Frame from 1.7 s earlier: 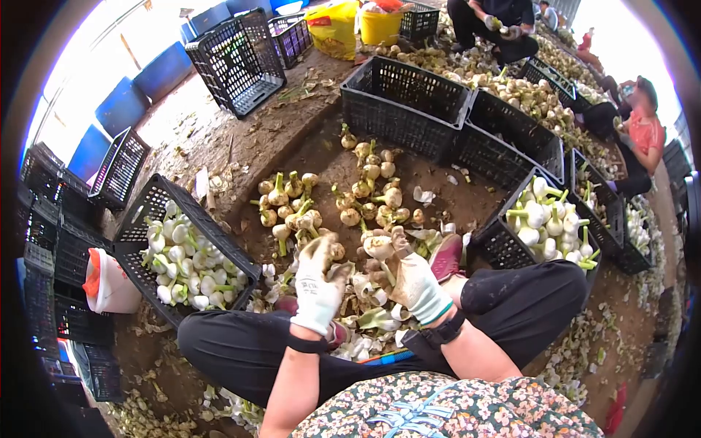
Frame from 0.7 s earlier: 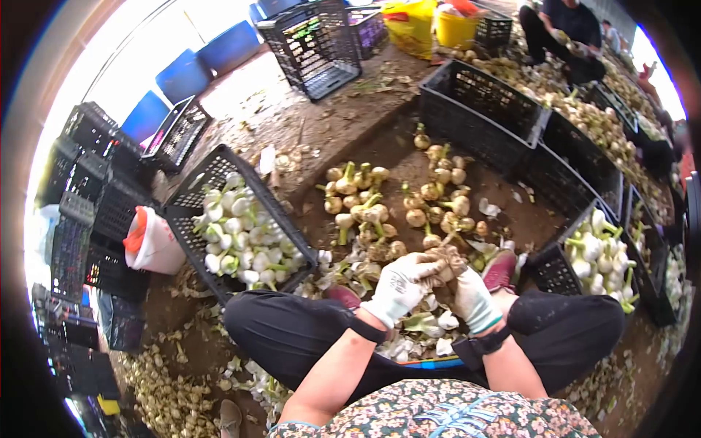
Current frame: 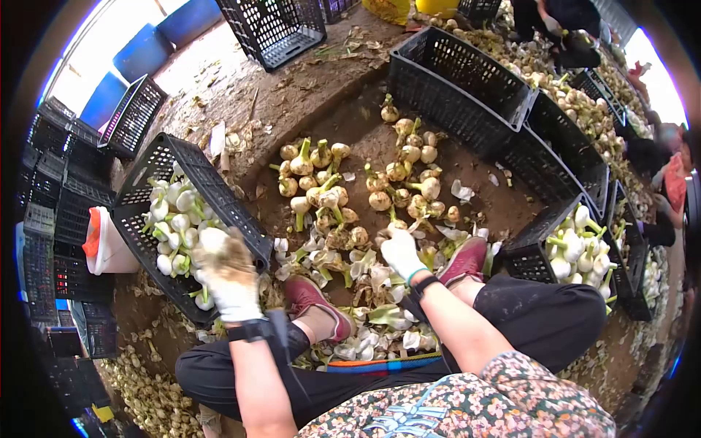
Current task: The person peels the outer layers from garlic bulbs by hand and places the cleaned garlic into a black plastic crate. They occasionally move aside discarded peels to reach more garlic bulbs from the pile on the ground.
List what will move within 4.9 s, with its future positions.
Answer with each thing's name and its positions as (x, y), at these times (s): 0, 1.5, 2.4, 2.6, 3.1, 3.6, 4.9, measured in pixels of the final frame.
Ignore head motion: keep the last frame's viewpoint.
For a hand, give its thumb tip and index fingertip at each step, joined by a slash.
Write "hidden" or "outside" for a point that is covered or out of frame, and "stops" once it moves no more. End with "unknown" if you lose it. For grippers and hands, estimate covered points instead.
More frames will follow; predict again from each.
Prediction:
garlic bulb with green stem: (394, 228) (343, 345) (417, 325) (411, 335) (361, 351) (305, 340) (304, 312)
left hand: (209, 248)/(224, 238) (354, 341)/(320, 318) (434, 339)/(404, 298) (435, 352)/(397, 306) (377, 356)/(349, 299) (328, 358)/(303, 287) (316, 319)/(294, 306)
right hand: (380, 241)/(375, 237) (354, 356)/(343, 325) (442, 311)/(436, 300) (438, 297)/(433, 288) (397, 351)/(386, 339) (340, 341)/(326, 330) (336, 321)/(335, 307)

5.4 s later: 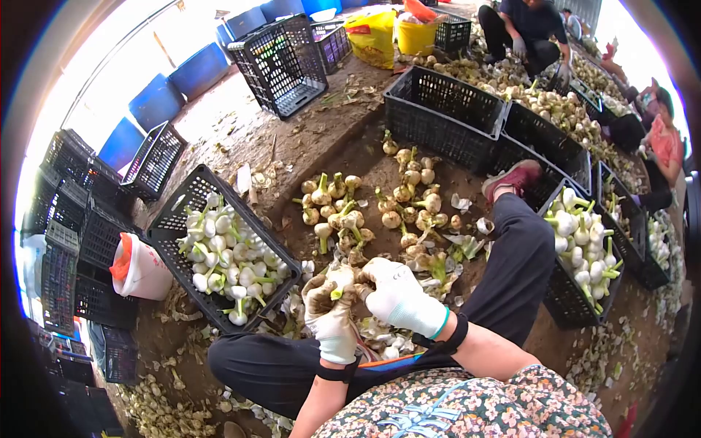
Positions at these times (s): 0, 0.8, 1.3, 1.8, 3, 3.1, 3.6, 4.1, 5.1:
garlic bulb with green stem: hidden hidden hidden hidden (344, 242) (344, 242) (347, 253) (360, 253) (401, 268)
left hand: (348, 288)/(331, 279) (343, 290)/(332, 277) (324, 291)/(325, 270) (315, 286)/(314, 267) (360, 294)/(362, 282) (351, 290)/(352, 280) (316, 267)/(307, 263) (371, 270)/(346, 229) (393, 280)/(381, 249)
right hand: (366, 288)/(365, 277) (372, 281)/(372, 268) (392, 261)/(395, 255) (364, 271)/(361, 268) (370, 275)/(332, 293) (360, 275)/(330, 289) (345, 255)/(353, 249) (370, 243)/(369, 236) (415, 280)/(412, 254)

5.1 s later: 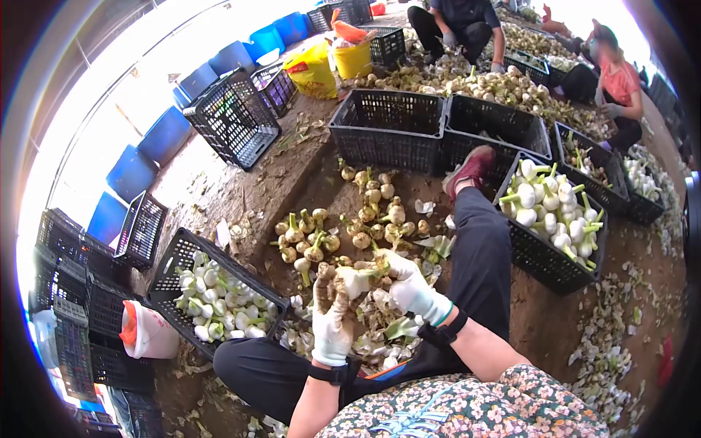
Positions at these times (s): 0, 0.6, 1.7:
garlic bulb with green stem: (353, 281) (342, 291) (324, 292)
left hand: (345, 292)/(331, 269) (351, 299)/(335, 274) (314, 293)/(309, 281)
right hand: (370, 289)/(360, 267) (375, 277)/(366, 270) (352, 283)/(351, 275)

